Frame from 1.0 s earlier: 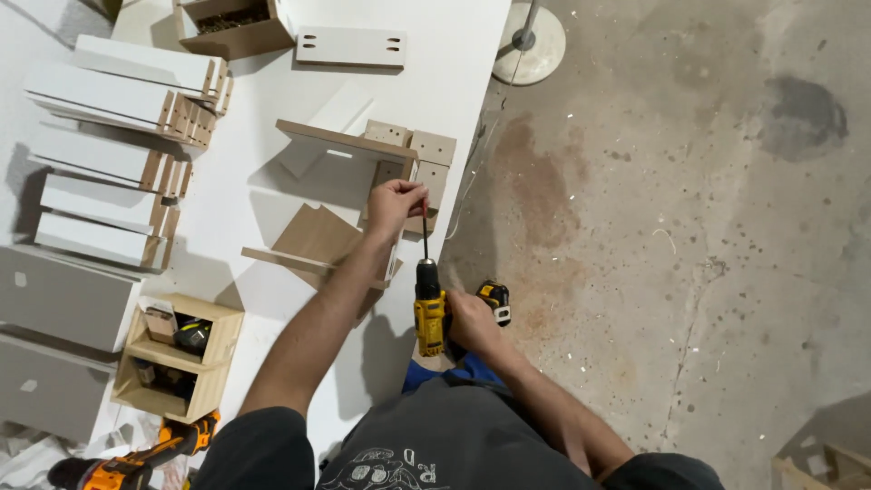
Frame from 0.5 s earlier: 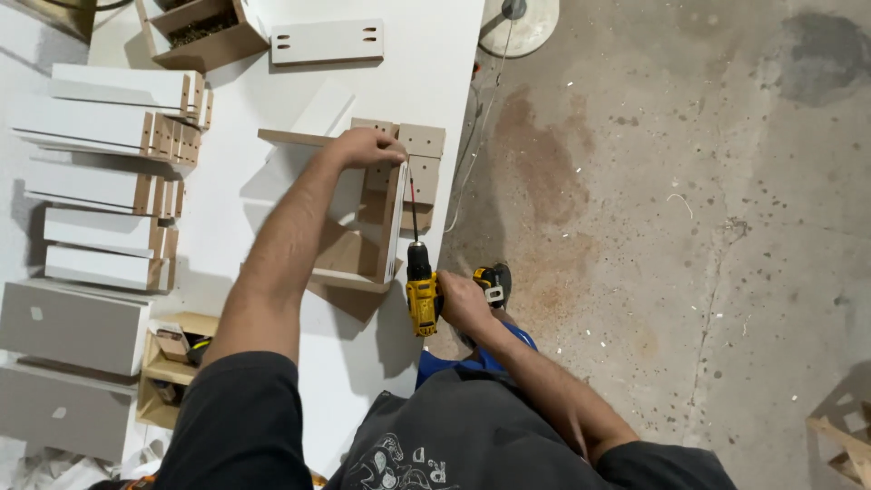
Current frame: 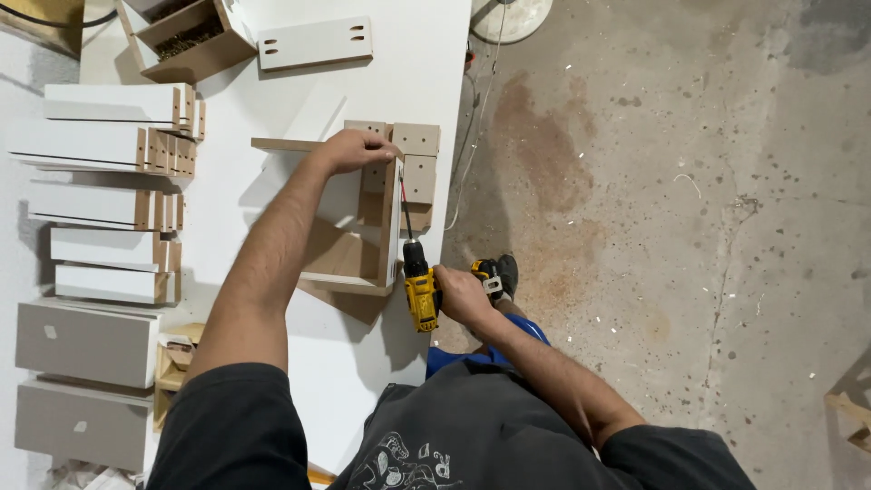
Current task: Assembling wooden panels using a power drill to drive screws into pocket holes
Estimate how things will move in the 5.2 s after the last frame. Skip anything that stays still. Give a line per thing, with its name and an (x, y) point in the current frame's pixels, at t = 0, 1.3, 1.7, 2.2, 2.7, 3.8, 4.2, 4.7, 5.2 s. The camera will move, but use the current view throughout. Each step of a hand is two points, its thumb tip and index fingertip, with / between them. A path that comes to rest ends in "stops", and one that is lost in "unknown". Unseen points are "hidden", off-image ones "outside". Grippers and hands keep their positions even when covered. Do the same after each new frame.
yellow and black cordless drill: (421, 291) (415, 283) (412, 283) (411, 284) (414, 283) (414, 282) (412, 281) (422, 290) (505, 302)
left hand: (396, 156)/(397, 152) (386, 157)/(394, 157) (397, 168)/(393, 155) (394, 171)/(392, 155) (396, 168)/(392, 152) (395, 172)/(392, 154) (397, 171)/(393, 153) (396, 171)/(392, 155) (392, 163)/(376, 147)
right hand: (443, 289)/(435, 277) (441, 280)/(431, 271) (438, 279)/(429, 270) (437, 277)/(429, 272) (434, 277)/(432, 276) (435, 273)/(432, 273) (434, 272)/(431, 268) (444, 282)/(442, 280) (527, 311)/(518, 278)

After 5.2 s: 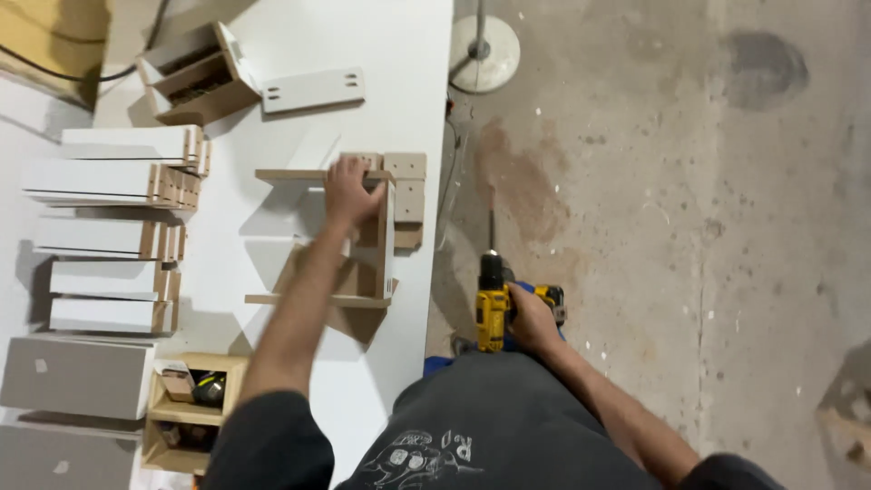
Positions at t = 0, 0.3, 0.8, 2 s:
yellow and black cordless drill: (493, 308) (509, 252) (450, 70) outside
left hand: (383, 185)/(368, 171) (396, 196)/(389, 198) (401, 184)/(396, 193) (400, 188)/(406, 189)
right hand: (514, 315)/(503, 284) (510, 265)/(506, 227) (445, 63)/(442, 69) (395, 169)/(367, 167)

